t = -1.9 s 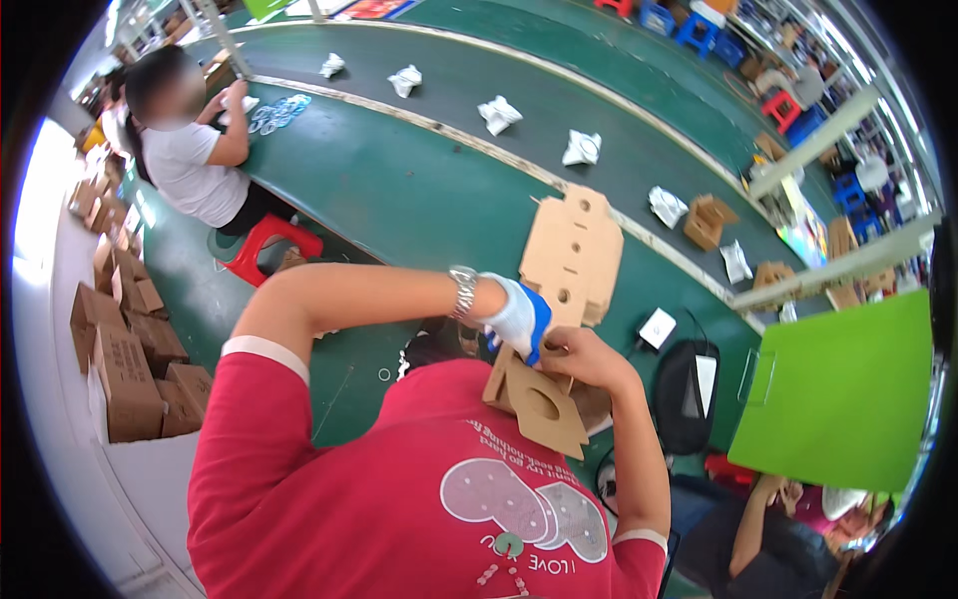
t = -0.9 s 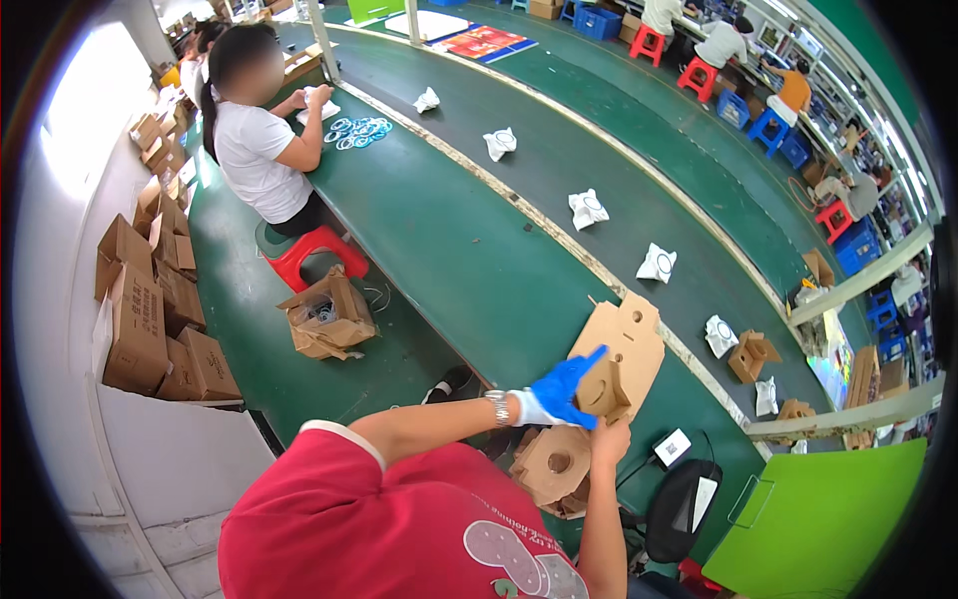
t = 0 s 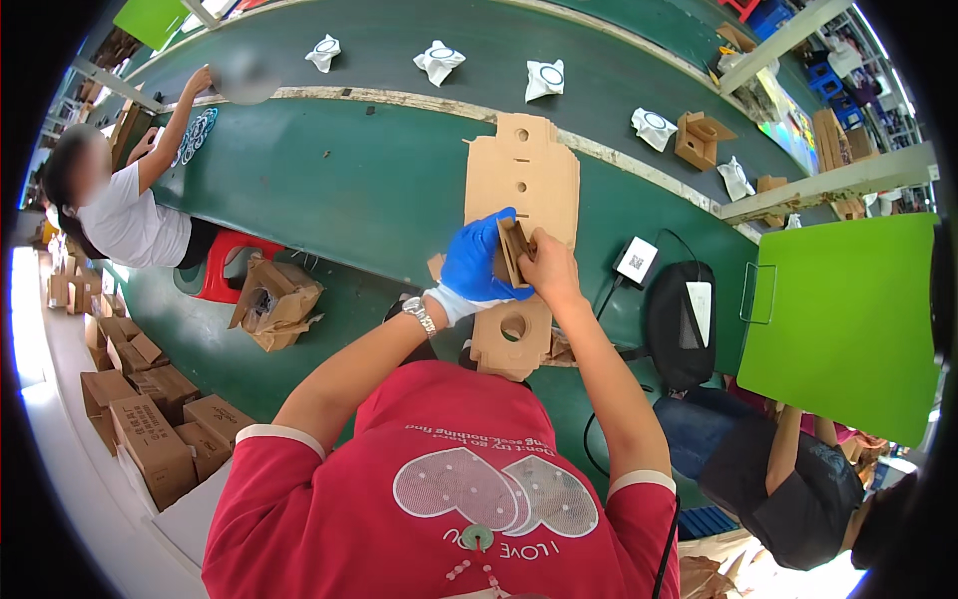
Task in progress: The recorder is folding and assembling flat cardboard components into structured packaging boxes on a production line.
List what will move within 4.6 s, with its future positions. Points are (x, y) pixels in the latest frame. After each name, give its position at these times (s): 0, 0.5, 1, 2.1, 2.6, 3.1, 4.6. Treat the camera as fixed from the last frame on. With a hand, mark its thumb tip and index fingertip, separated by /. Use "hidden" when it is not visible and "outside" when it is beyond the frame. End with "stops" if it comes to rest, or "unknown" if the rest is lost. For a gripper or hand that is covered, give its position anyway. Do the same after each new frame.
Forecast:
brown die-cut cardboard box: (513, 252) (515, 257) (495, 288) (502, 184) (494, 299) (445, 301) (406, 335)
left hand: (529, 287)/(515, 219) (514, 284)/(527, 215) (510, 267)/(517, 245) (472, 177)/(476, 169) (442, 228)/(474, 179) (428, 278)/(456, 240) (419, 250)/(468, 236)
right hand: (527, 254)/(536, 250) (525, 254)/(532, 249) (537, 294)/(540, 269) (570, 263)/(565, 256) (538, 266)/(578, 250) (499, 295)/(536, 271) (444, 294)/(448, 268)

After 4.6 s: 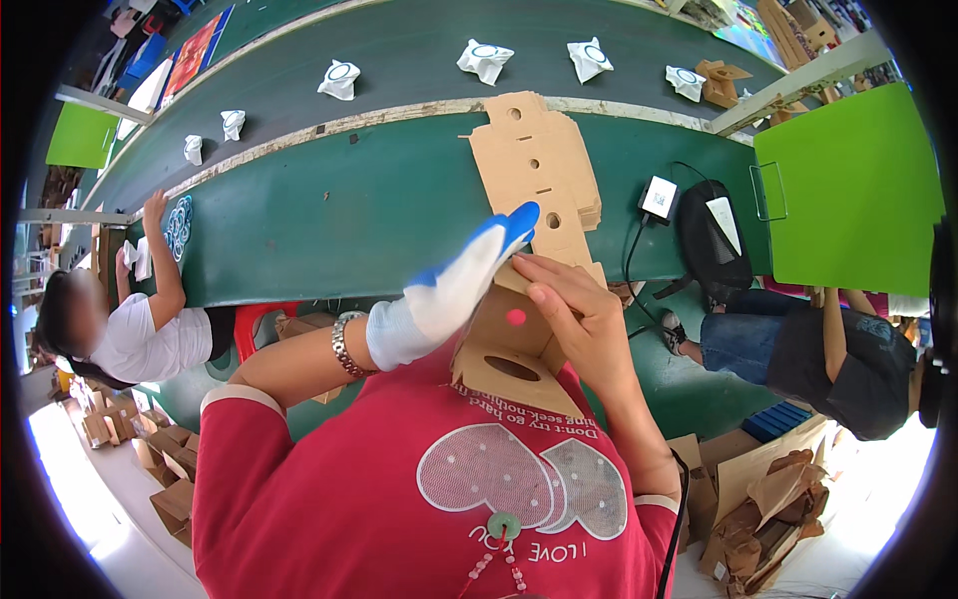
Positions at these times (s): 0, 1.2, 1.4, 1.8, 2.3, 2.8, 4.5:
brown die-cut cardboard box: (512, 341) (521, 340) (533, 310) (548, 143) (460, 31) (528, 39) (528, 39)
brown die-cut cardboard box: hidden hidden hidden hidden (531, 187) (540, 192) (524, 258)
left hand: (494, 258)/(528, 229) (515, 279)/(497, 274) (514, 258)/(503, 246) (514, 221)/(499, 182) (420, 50)/(418, 60) (475, 263)/(484, 267) (503, 242)/(500, 208)
right hand: (531, 290)/(523, 265) (550, 289)/(558, 287) (545, 285)/(558, 277) (536, 204)/(530, 205) (569, 261)/(614, 250) (583, 293)/(602, 270) (581, 211)/(562, 194)

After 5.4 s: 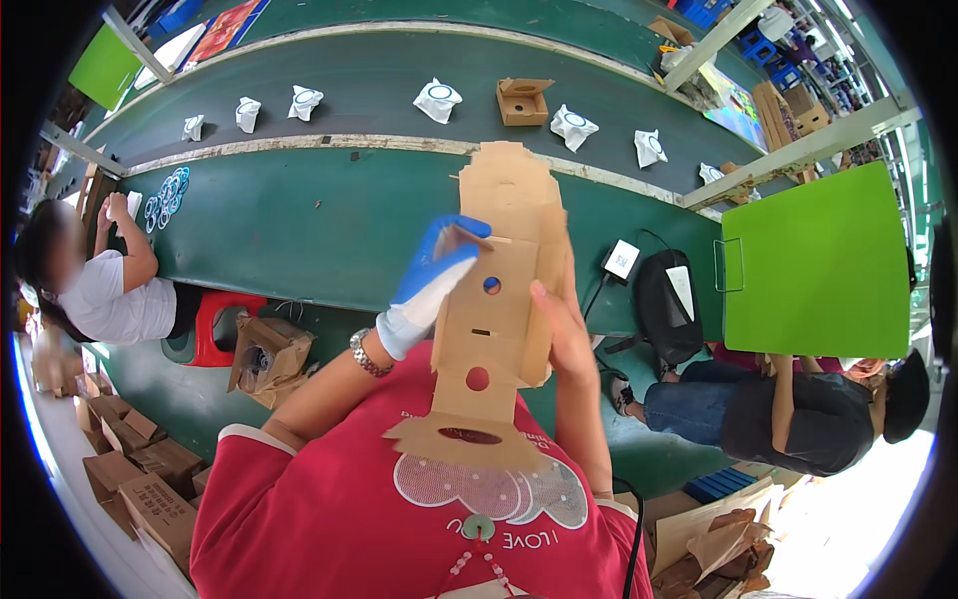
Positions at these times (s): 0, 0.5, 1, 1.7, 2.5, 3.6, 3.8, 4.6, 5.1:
brown die-cut cardboard box: (491, 307) (489, 321) (497, 343) (521, 282) (508, 294) (510, 397) (489, 397) (543, 258) (554, 274)
left hand: (475, 262)/(480, 237) (468, 249)/(453, 203) (481, 290)/(493, 278) (443, 172)/(471, 138) (475, 284)/(475, 246) (465, 280)/(489, 287) (486, 295)/(505, 277) (458, 239)/(466, 219) (555, 319)/(569, 228)
right hand: (530, 290)/(538, 241) (550, 271)/(537, 264) (521, 301)/(536, 292) (566, 258)/(574, 265) (556, 306)/(531, 284) (549, 313)/(521, 316) (544, 306)/(517, 294) (554, 270)/(554, 277) (543, 287)/(553, 290)

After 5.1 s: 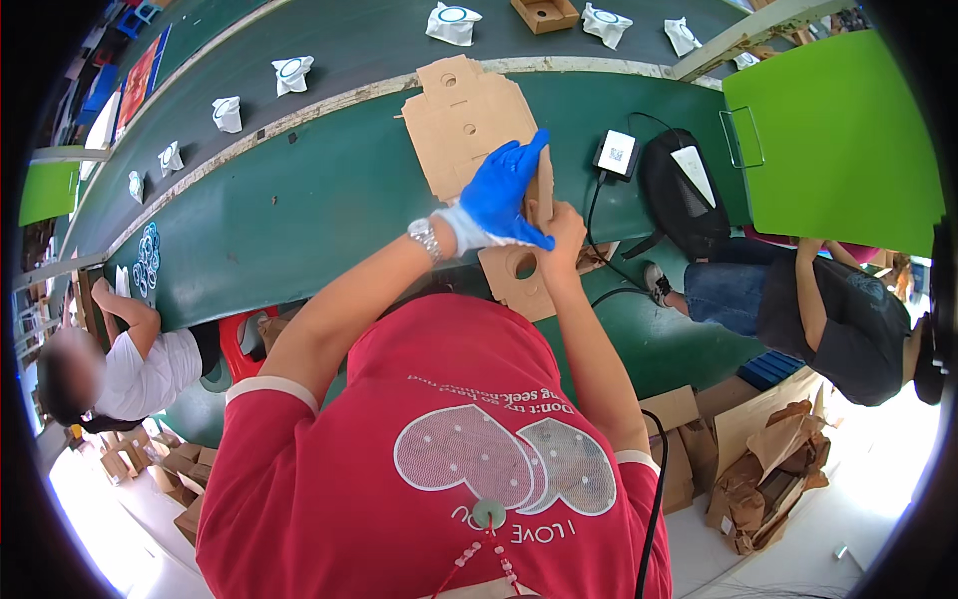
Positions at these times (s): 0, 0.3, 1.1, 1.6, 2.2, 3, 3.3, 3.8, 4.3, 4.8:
brown die-cut cardboard box: (536, 192) (502, 210) (482, 247) (483, 245) (479, 245) (448, 15) stops
brown die-cut cardboard box: hidden hidden hidden hidden hidden (481, 162) (485, 163) (458, 147) (458, 162) (418, 195)
left hand: (552, 242)/(539, 135) (522, 250)/(493, 169) (479, 226)/(497, 194) (493, 221)/(500, 201) (491, 216)/(498, 197) (411, 26)/(404, 34) (391, 104)/(390, 101) (454, 238)/(443, 238) (464, 230)/(463, 220) (351, 149)/(363, 134)
right hand: (534, 204)/(547, 204) (532, 206)/(540, 211) (507, 218)/(509, 213) (532, 244)/(528, 216) (535, 222)/(523, 206) (520, 258)/(565, 237) (540, 269)/(567, 242) (502, 257)/(511, 252) (486, 227)/(488, 236) (454, 254)/(407, 279)

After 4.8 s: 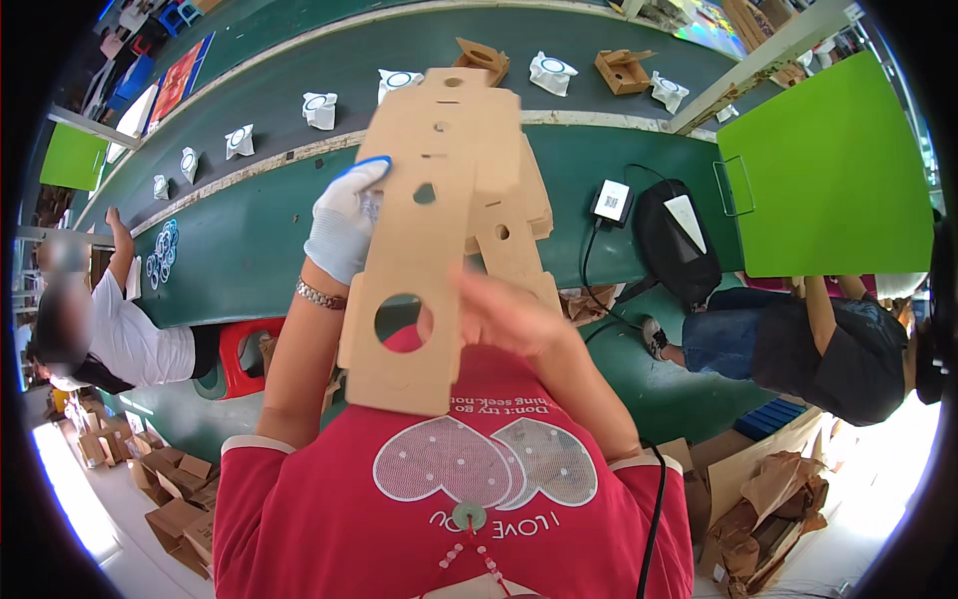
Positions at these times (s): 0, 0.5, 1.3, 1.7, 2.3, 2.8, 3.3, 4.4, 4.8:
brown die-cut cardboard box: (430, 225) (470, 272) (474, 302) (486, 313) (479, 316) (444, 159) (464, 242) (482, 355) (466, 350)
left hand: (377, 174)/(388, 164) (433, 251)/(425, 194) (450, 206)/(440, 175) (449, 237)/(462, 241) (481, 249)/(481, 218) (463, 242)/(462, 203) (440, 254)/(441, 224) (463, 241)/(463, 260) (467, 305)/(463, 275)
right hand: (457, 265)/(414, 287) (499, 260)/(529, 201) (527, 212)/(507, 204) (500, 262)/(490, 252) (496, 246)/(512, 223) (494, 233)/(490, 228) (503, 287)/(509, 233) (489, 274)/(484, 275) (480, 308)/(478, 274)

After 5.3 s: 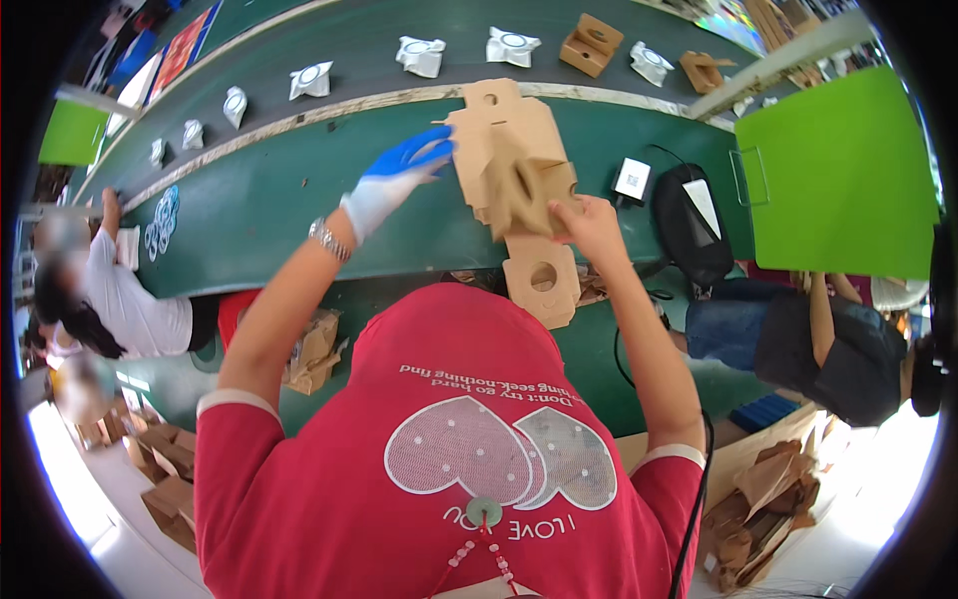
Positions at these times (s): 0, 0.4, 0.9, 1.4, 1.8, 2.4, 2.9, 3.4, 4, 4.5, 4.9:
brown die-cut cardboard box: (527, 187) (540, 210) (533, 217) (520, 237) (527, 237) (479, 187) (406, 29) (456, 44) stops
brown die-cut cardboard box: hidden hidden hidden hidden hidden hidden (502, 179) (505, 181) (525, 195) (492, 236) (533, 258)
left hand: (440, 158)/(450, 132) (534, 249)/(527, 161) (534, 260)/(520, 187) (505, 235)/(527, 201) (513, 224)/(523, 206) (469, 203)/(460, 178) (383, 43)/(380, 44) (492, 287)/(498, 267) (500, 213)/(522, 208) (444, 185)/(448, 164) (528, 263)/(508, 223)
right hand: (536, 212)/(542, 223) (539, 224)/(553, 216) (547, 223)/(554, 220) (530, 222)/(529, 215) (540, 248)/(550, 214) (512, 209)/(519, 191) (549, 277)/(585, 259) (548, 278)/(571, 255) (567, 232)/(573, 271) (581, 243)/(522, 286) (586, 219)/(598, 154)

